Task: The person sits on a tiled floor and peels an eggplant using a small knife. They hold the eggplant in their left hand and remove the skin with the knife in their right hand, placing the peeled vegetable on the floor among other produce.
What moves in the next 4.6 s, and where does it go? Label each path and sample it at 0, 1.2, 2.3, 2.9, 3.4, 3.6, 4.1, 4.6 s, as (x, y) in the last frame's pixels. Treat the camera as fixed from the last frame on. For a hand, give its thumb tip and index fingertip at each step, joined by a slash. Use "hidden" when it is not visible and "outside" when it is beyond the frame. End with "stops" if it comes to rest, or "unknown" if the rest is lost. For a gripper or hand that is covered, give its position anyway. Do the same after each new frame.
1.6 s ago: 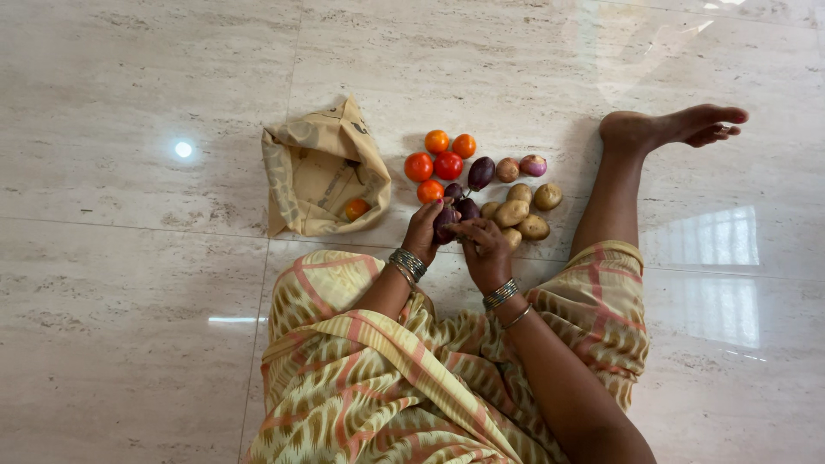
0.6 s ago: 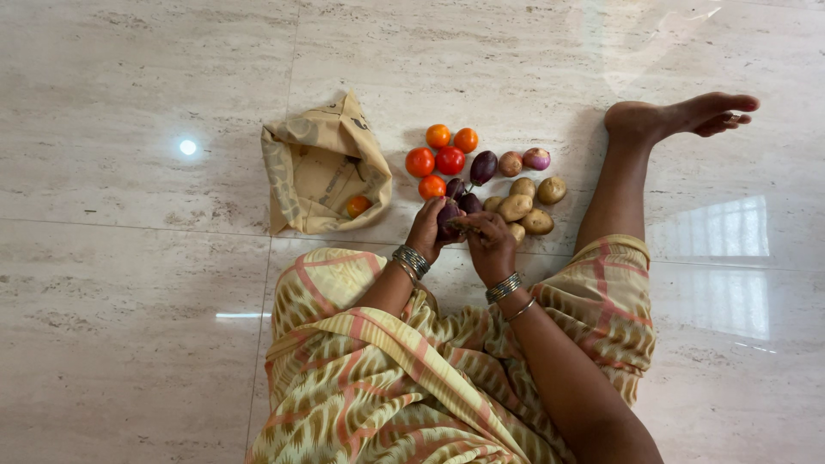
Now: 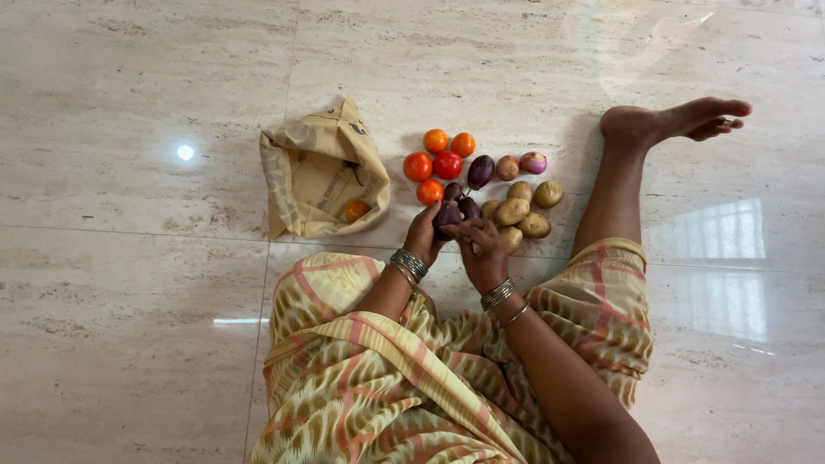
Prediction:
small knife: (464, 236) (453, 241) (477, 215) (478, 221) (459, 239) (459, 237) (472, 226) (478, 223)
left hand: (436, 201)/(452, 204) (426, 198)/(442, 195) (453, 205)/(465, 204) (447, 211)/(464, 201) (430, 199)/(451, 192) (433, 199)/(454, 193) (448, 205)/(464, 200) (454, 209)/(460, 206)
right hand: (460, 238)/(453, 227) (452, 243)/(443, 233) (477, 226)/(475, 212) (477, 225)/(477, 214) (457, 241)/(452, 232) (458, 239)/(456, 229) (472, 230)/(470, 220) (476, 227)/(476, 217)

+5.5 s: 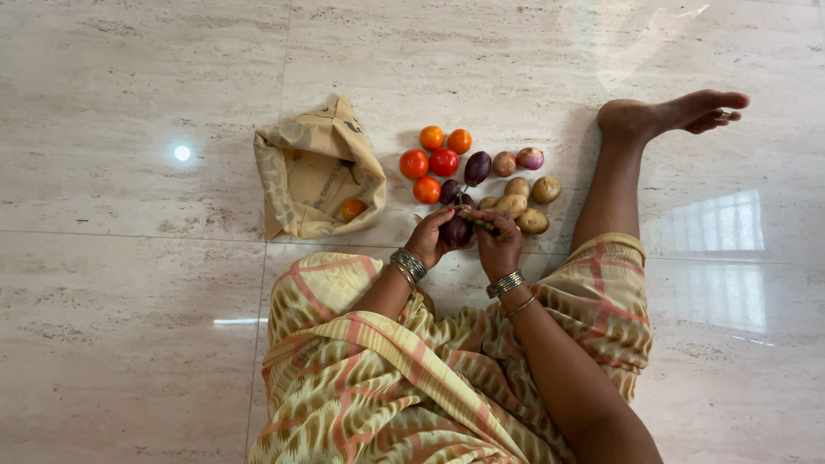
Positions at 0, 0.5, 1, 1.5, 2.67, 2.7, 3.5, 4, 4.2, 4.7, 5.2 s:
small purple eggplant: (455, 231) (439, 212) (449, 234) (446, 221) (444, 253) (444, 252) (435, 246) (428, 240) (428, 243) (427, 248) (442, 240)
small knife: (476, 219) (458, 235) (468, 229) (463, 239) (456, 248) (454, 249) (448, 242) (425, 252) (430, 236) (431, 245) (459, 245)
left hand: (449, 209)/(464, 207) (428, 198)/(442, 196) (449, 211)/(459, 207) (439, 203)/(450, 198) (441, 226)/(447, 224) (440, 225)/(446, 222) (428, 221)/(435, 215) (415, 221)/(419, 206) (415, 231)/(417, 207) (408, 233)/(419, 216) (426, 224)/(434, 213)
right hand: (475, 225)/(475, 215) (458, 238)/(450, 228) (464, 235)/(459, 222) (465, 242)/(459, 232) (455, 251)/(449, 239) (454, 252)/(446, 240) (448, 247)/(442, 234) (428, 253)/(419, 243) (434, 244)/(426, 234) (435, 253)/(423, 245) (457, 251)/(452, 241)

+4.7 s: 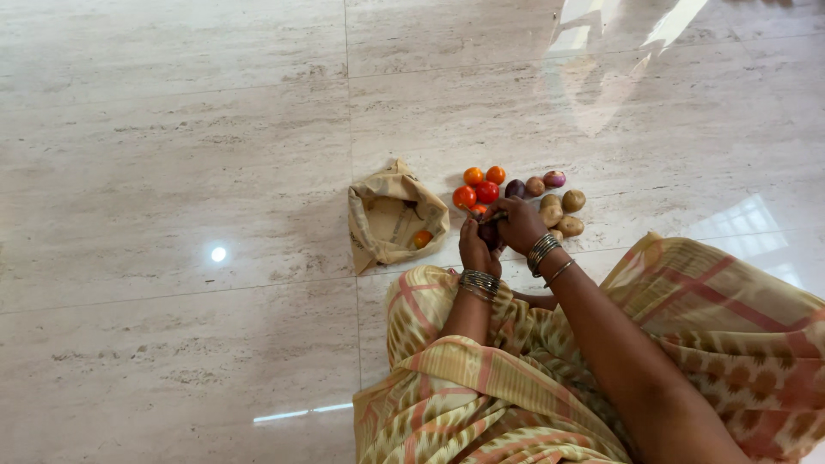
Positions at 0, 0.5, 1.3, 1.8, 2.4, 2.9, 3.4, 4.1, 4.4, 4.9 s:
small purple eggplant: (489, 232) (499, 227) (495, 245) (473, 239) (479, 214) (494, 218) (487, 226) (494, 228) (479, 225) (484, 222)
small knife: (495, 217) (516, 214) (507, 217) (498, 230) (501, 209) (508, 199) (502, 203) (509, 201) (494, 215) (499, 218)
left hand: (472, 222)/(476, 210) (484, 215)/(487, 207) (487, 226)/(489, 226) (462, 227)/(463, 225) (467, 207)/(473, 204) (487, 201)/(490, 203) (476, 212)/(477, 206) (487, 213)/(487, 208) (466, 212)/(471, 213) (469, 210)/(477, 211)
right hand: (500, 222)/(489, 218) (516, 220)/(510, 213) (513, 221)/(509, 210) (502, 232)/(499, 220) (508, 215)/(501, 201) (511, 203)/(510, 192) (506, 209)/(504, 198) (509, 205)/(509, 195) (500, 222)/(493, 208) (501, 223)/(496, 211)

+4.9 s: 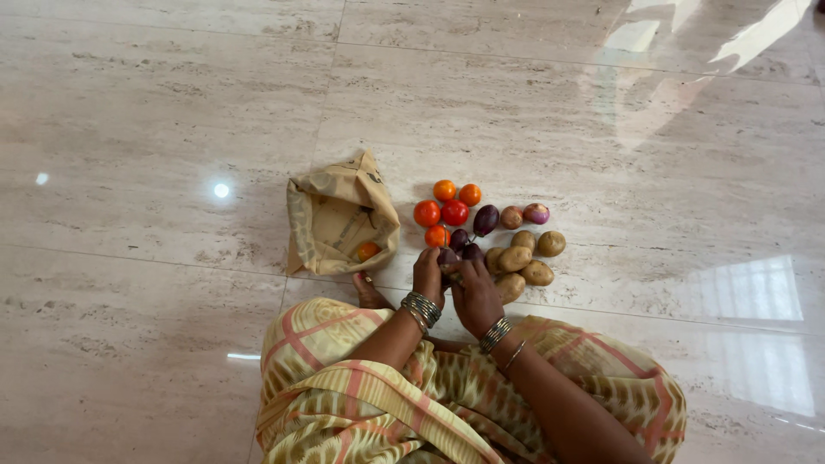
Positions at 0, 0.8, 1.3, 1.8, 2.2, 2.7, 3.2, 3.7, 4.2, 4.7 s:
small knife: (454, 277) (461, 273) (449, 281) (456, 272) (467, 263) (453, 269) (452, 270) (466, 259) (472, 257) (454, 267)
left hand: (434, 245)/(444, 247) (441, 251)/(451, 258) (430, 245)/(441, 249) (437, 247)/(446, 256) (450, 250)/(451, 263) (431, 235)/(440, 246) (422, 235)/(437, 238) (442, 238)/(452, 239) (441, 240)/(456, 239) (430, 238)/(437, 241)
right hand: (455, 284)/(451, 268) (463, 279)/(461, 263) (451, 287)/(445, 271) (460, 278)/(455, 265) (467, 266)/(468, 255) (453, 274)/(453, 261) (454, 278)/(451, 263) (466, 266)/(467, 252) (468, 260)/(470, 251) (455, 272)/(456, 259)

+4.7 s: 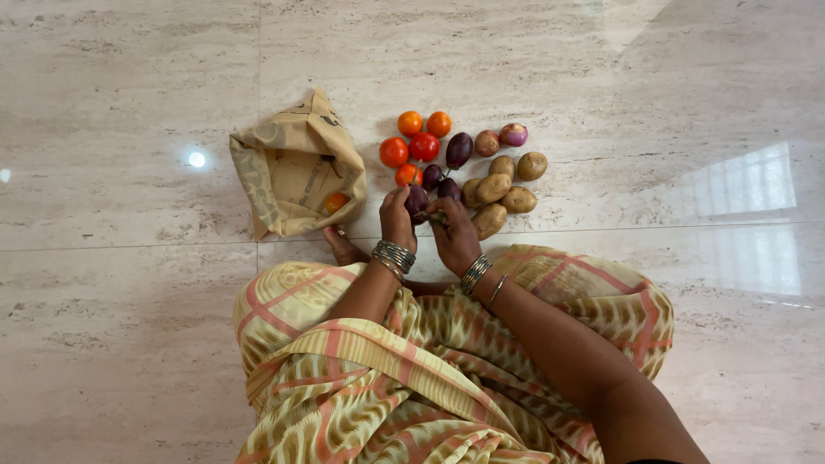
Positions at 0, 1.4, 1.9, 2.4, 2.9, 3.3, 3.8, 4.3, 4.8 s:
small purple eggplant: (416, 204) (434, 220) (425, 213) (423, 208) (429, 218) (428, 213) (422, 204) (431, 217) (434, 217)
small knife: (433, 217) (448, 206) (434, 220) (431, 222) (439, 207) (441, 205) (426, 226) (442, 208) (447, 204)
left hand: (405, 186)/(413, 188) (428, 192)/(436, 194) (417, 188)/(421, 196) (408, 189)/(418, 195) (420, 191)/(429, 193) (420, 189)/(430, 194) (408, 188)/(421, 187) (422, 189)/(432, 190) (434, 190)/(438, 189)
right hand: (435, 221)/(434, 207) (451, 212)/(450, 198) (437, 225)/(434, 210) (432, 227)/(432, 212) (441, 216)/(442, 200) (440, 211)/(442, 198) (428, 230)/(422, 216) (443, 215)/(442, 201) (447, 208)/(448, 194)

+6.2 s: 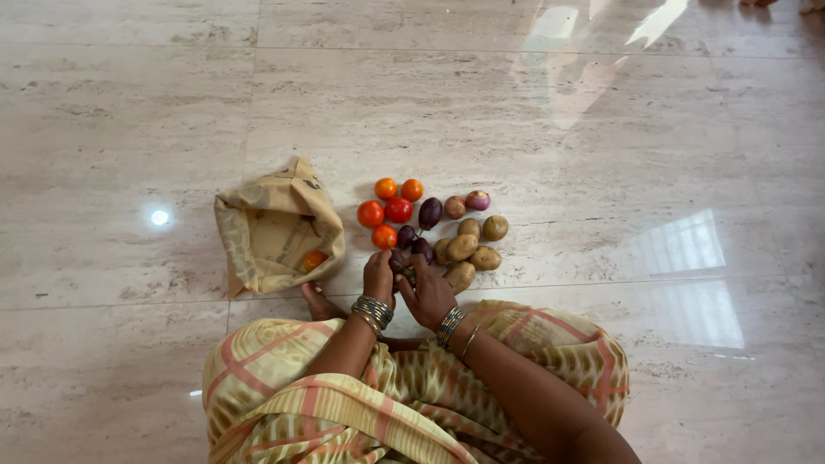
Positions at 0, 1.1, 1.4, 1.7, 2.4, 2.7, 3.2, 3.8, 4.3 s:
small purple eggplant: (398, 264) (412, 282) (397, 267) (409, 280) (409, 281) (400, 272) (406, 277) (407, 278) (397, 264)
small knife: (407, 273) (422, 264) (404, 284) (421, 262) (420, 263) (409, 280) (419, 263) (417, 264) (410, 276)
left hand: (387, 250)/(397, 254) (404, 259)/(415, 262) (386, 253)/(396, 255) (402, 254)/(408, 255) (403, 255)/(412, 257) (390, 252)/(397, 253) (401, 252)/(406, 253) (402, 250)/(409, 253) (386, 247)/(395, 248)
right hand: (402, 278)/(408, 262) (427, 268)/(420, 255) (416, 284)/(401, 275) (423, 269)/(419, 257) (425, 266)/(422, 254) (416, 284)/(404, 271) (423, 269)/(420, 258) (423, 270)/(421, 257) (414, 280)/(408, 267)

